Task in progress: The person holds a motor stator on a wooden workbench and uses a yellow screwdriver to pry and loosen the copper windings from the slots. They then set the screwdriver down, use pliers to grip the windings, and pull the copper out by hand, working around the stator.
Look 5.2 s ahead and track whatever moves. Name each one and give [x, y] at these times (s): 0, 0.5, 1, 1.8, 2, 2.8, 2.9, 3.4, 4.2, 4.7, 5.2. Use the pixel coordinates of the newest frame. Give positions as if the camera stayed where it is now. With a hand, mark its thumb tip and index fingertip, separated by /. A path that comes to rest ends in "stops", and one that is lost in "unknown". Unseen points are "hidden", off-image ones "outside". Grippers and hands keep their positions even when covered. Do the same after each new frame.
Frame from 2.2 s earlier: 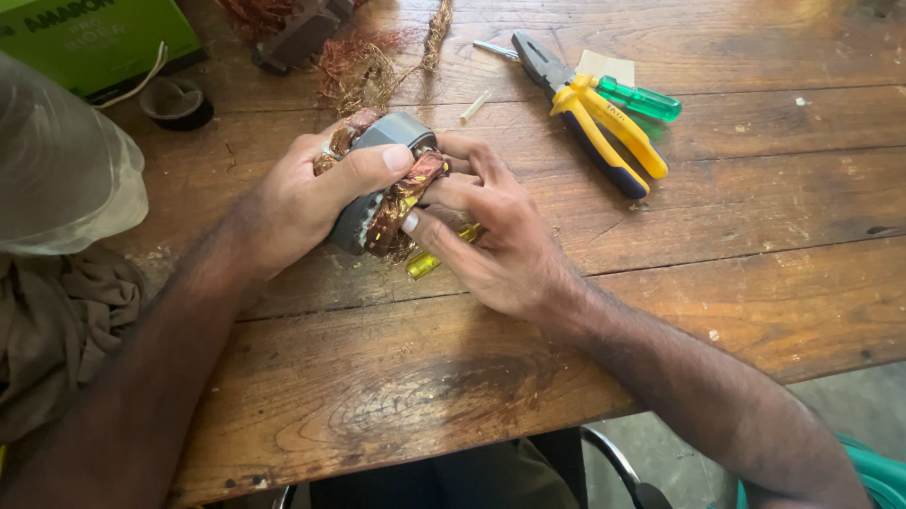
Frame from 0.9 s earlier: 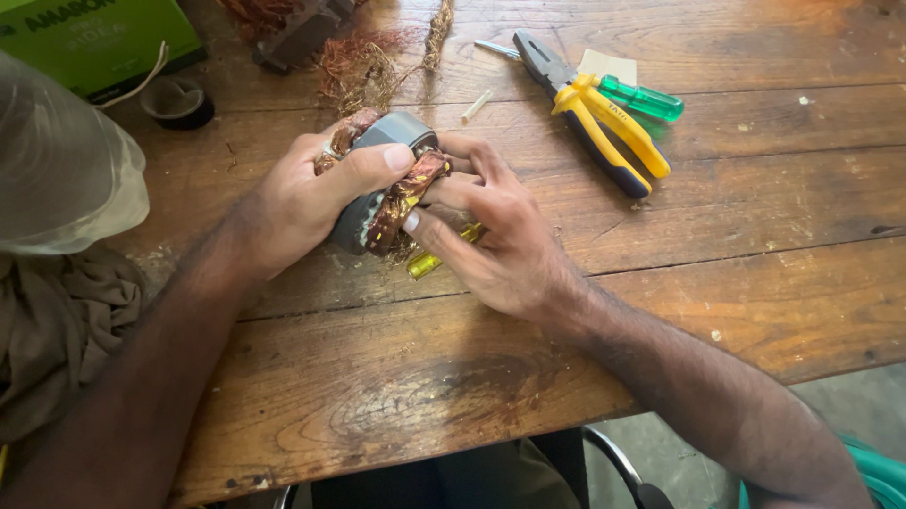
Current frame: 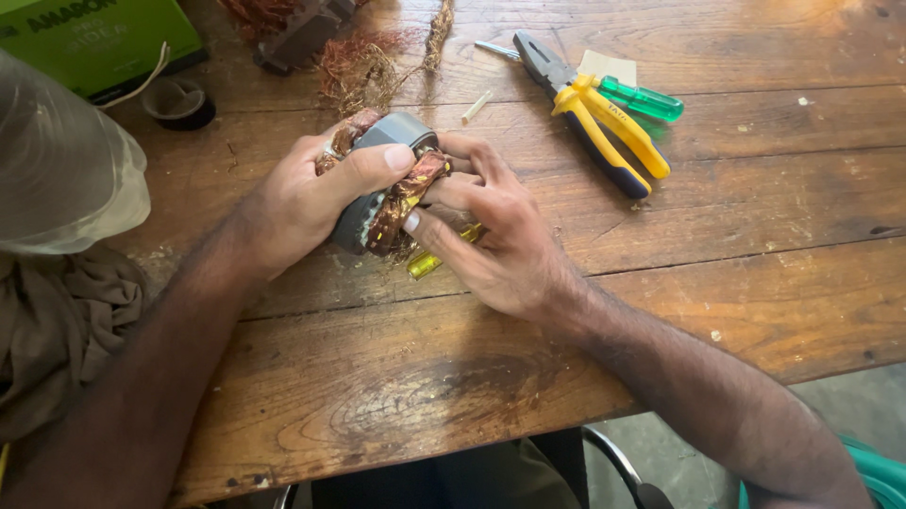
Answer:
left hand: [396, 153]/[421, 158] [394, 153]/[420, 158] [397, 153]/[424, 159] [407, 151]/[407, 144] [407, 154]/[406, 143] [385, 162]/[418, 171] [381, 162]/[417, 173] [384, 161]/[417, 173] [387, 160]/[421, 157] [374, 153]/[403, 152] [376, 157]/[401, 155]
right hand: [415, 227]/[404, 195] [414, 227]/[400, 197] [402, 268]/[393, 204] [399, 276]/[408, 225] [402, 274]/[433, 241] [512, 148]/[518, 155] [485, 169]/[499, 163] [436, 245]/[440, 229] [427, 262]/[419, 198] [421, 288]/[400, 194] [417, 259]/[384, 201]

